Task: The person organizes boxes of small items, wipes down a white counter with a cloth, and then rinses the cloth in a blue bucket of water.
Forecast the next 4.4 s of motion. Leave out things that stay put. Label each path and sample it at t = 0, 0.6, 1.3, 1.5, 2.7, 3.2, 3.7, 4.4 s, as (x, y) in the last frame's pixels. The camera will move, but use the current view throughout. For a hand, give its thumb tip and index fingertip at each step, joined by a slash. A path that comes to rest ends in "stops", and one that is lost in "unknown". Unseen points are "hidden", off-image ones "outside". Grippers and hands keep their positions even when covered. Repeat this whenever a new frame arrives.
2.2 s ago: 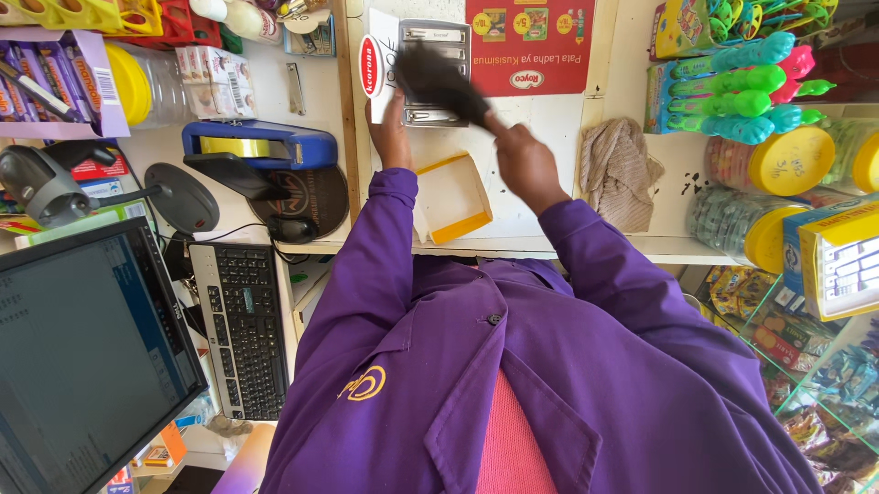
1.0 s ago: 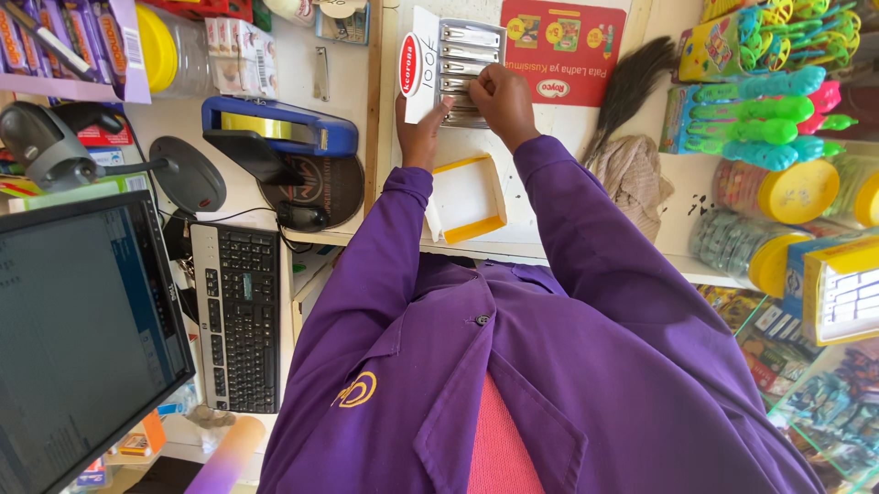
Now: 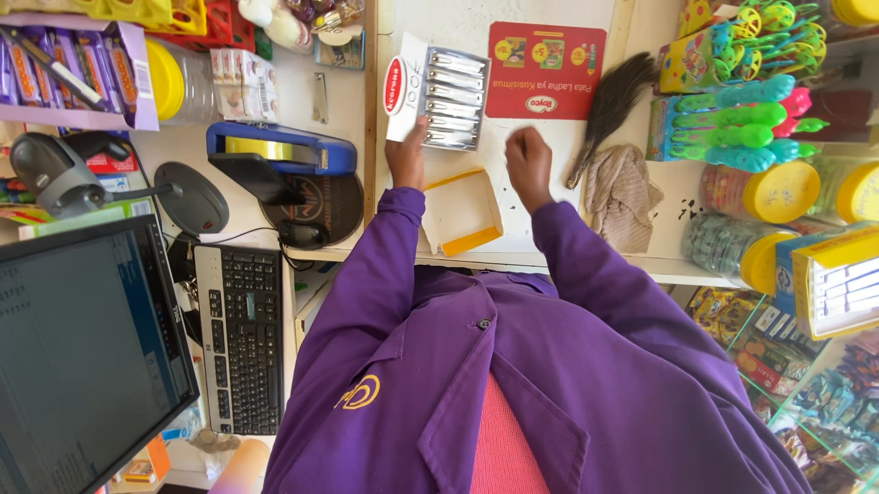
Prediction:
box of nail clippers with white lid: (442, 96) (524, 138) outside (870, 298) (862, 296) stops
black hair duster brush: (613, 103) (613, 103) (613, 103) (613, 103) (613, 103) (613, 103) (615, 88) (421, 129)
empty yellow cardboard box: (461, 211) (461, 211) (461, 211) (461, 211) (474, 207) (498, 206) (438, 203) (465, 193)
left hand: (431, 110)/(409, 99) (500, 153)/(492, 137) (647, 259)/(652, 230) (637, 252)/(642, 228) (439, 222)/(433, 211) (490, 215)/(465, 196) (422, 224)/(403, 210) (445, 194)/(445, 181)
right hand: (512, 141)/(508, 142) (595, 163)/(581, 143) outside outside (513, 226)/(522, 202) (556, 225)/(553, 210) (591, 145)/(614, 121) (527, 190)/(526, 176)

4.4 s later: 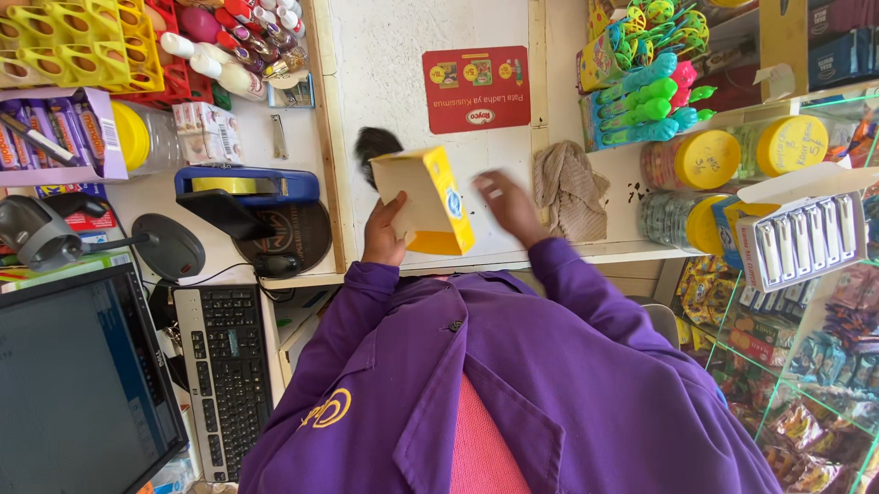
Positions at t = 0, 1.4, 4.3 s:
black hair duster brush: (376, 151) (285, 155) (333, 130)
empty yellow cardboard box: (423, 200) (350, 193) (398, 152)
beige cleaning cloth: (570, 191) (425, 179) outside
left hand: (401, 201)/(401, 191) (319, 201)/(317, 187) (369, 164)/(372, 162)
right hand: (478, 189)/(475, 177) (418, 158)/(421, 127) outside

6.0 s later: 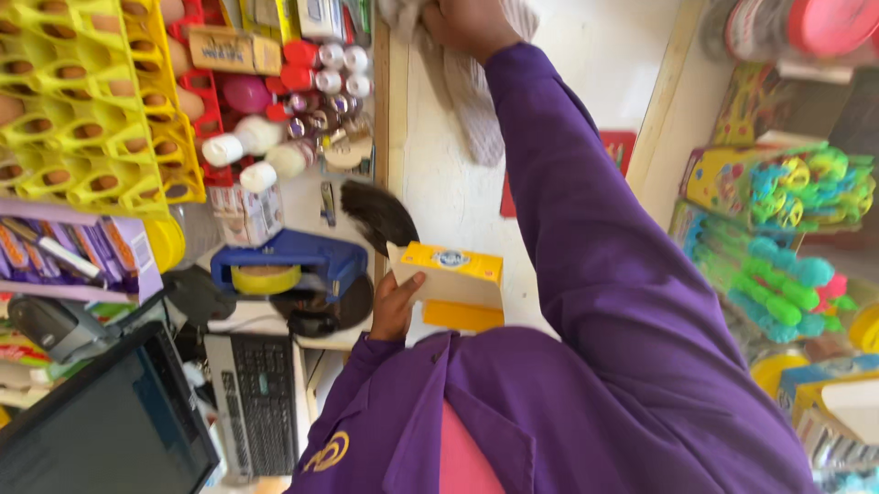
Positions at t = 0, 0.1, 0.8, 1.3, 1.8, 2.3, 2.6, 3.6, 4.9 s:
black hair duster brush: (380, 217) (377, 225) (354, 272) (348, 273) (332, 288) (341, 292) (335, 300) (392, 292) (402, 307)
empty yellow cardboard box: (453, 285) (451, 292) (433, 335) (422, 337) (413, 349) (421, 358) (414, 360) (445, 367) (450, 377)
beige cleaning cloth: hidden hidden (506, 335) (567, 233) (449, 294) (494, 350) (493, 307) (628, 350) (584, 414)
left hand: (419, 285)/(422, 270) (417, 287)/(417, 270) (396, 331)/(398, 315) (388, 339)/(387, 315) (377, 351)/(375, 329) (385, 357)/(389, 341) (378, 360)/(381, 344) (411, 362)/(416, 336) (420, 367)/(429, 343)

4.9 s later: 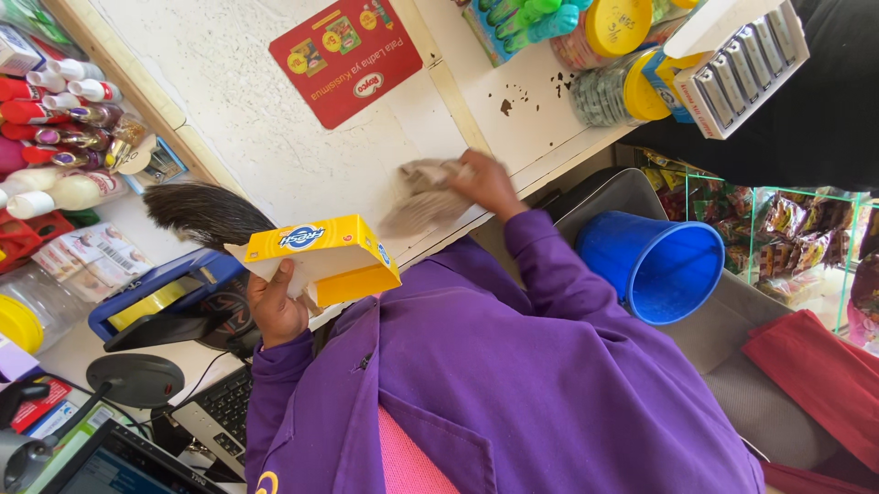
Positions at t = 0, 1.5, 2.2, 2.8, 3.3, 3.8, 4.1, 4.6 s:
black hair duster brush: (213, 220) (180, 262) (197, 224) (283, 215) (296, 245) (421, 119) (507, 102) (507, 102)
empty yellow cardboard box: (325, 262) (296, 272) (310, 256) (452, 90) hidden hidden hidden hidden
beige cleaning cloth: (430, 196) (479, 170) (375, 265) (375, 265) (375, 265) (375, 265) (359, 248) (324, 271)
left hand: (282, 266)/(280, 244) (267, 289)/(252, 273) (276, 263)/(271, 260) (336, 245)/(343, 231) (350, 260)/(353, 247) (435, 218)/(426, 210) (370, 267)/(339, 266) (349, 278)/(348, 277)
right hand: (443, 184)/(456, 168) (485, 172)/(491, 168) (380, 229)/(374, 216) (488, 140)/(481, 122) outside (426, 144)/(426, 112) (448, 155)/(450, 129) (393, 218)/(393, 211)

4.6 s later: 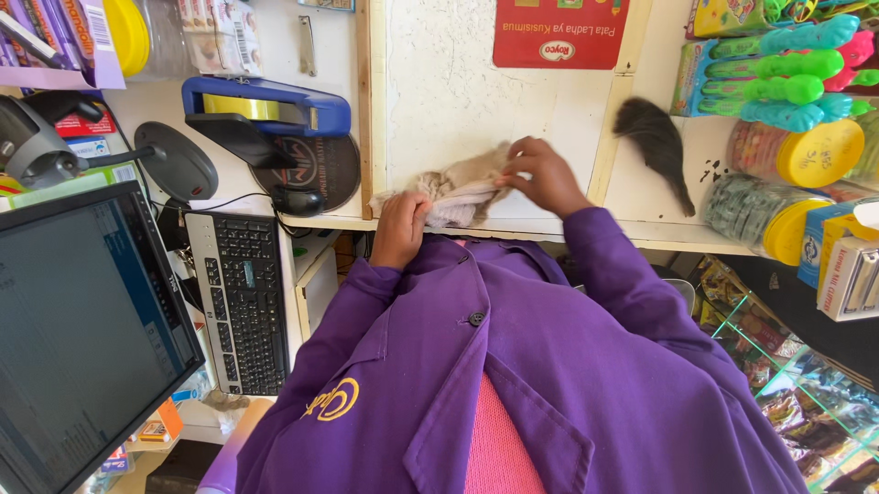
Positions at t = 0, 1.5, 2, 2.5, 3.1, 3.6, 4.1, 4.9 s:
beige cleaning cloth: (456, 191) (475, 180) (434, 201) (353, 180) (353, 148) (349, 168) (490, 191) (634, 351)
left hand: (432, 209)/(429, 208) (431, 215)/(423, 199) (387, 212)/(387, 201) (354, 220)/(358, 198) (362, 198)/(358, 167) (374, 218)/(376, 207) (513, 260)/(531, 248) (697, 445)/(714, 443)
right hand: (500, 184)/(505, 178) (509, 179)/(524, 158) (457, 215)/(466, 218) (373, 201)/(370, 189) (378, 165)/(385, 163) (386, 217)/(378, 195) (546, 269)/(548, 261) (658, 438)/(654, 439)

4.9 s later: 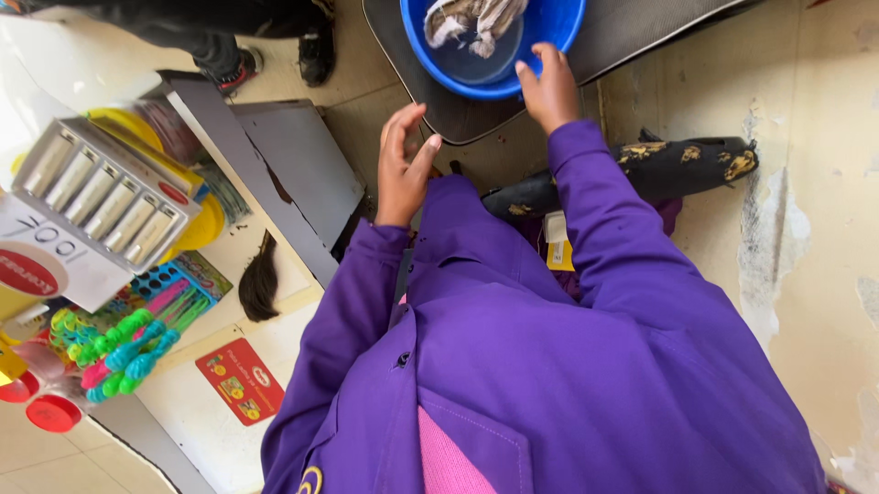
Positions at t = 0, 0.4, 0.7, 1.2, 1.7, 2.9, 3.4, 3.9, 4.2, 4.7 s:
beige cleaning cloth: (474, 22) (474, 22) (474, 22) outside (467, 22) (478, 54) (464, 35) (469, 29) (467, 35) (474, 56)
left hand: (437, 145)/(426, 115) (436, 137)/(430, 122) (448, 102)/(443, 86) (417, 73)/(416, 69) (442, 38)/(442, 39) outside/(479, 11) outside outside/(443, 23) outside outside
right hand: (514, 65)/(525, 50) (491, 111)/(502, 96) (491, 62)/(502, 66) outside (472, 13)/(466, 13) (455, 10)/outside outside outside (454, 9)/(458, 8) (467, 6)/(478, 2)

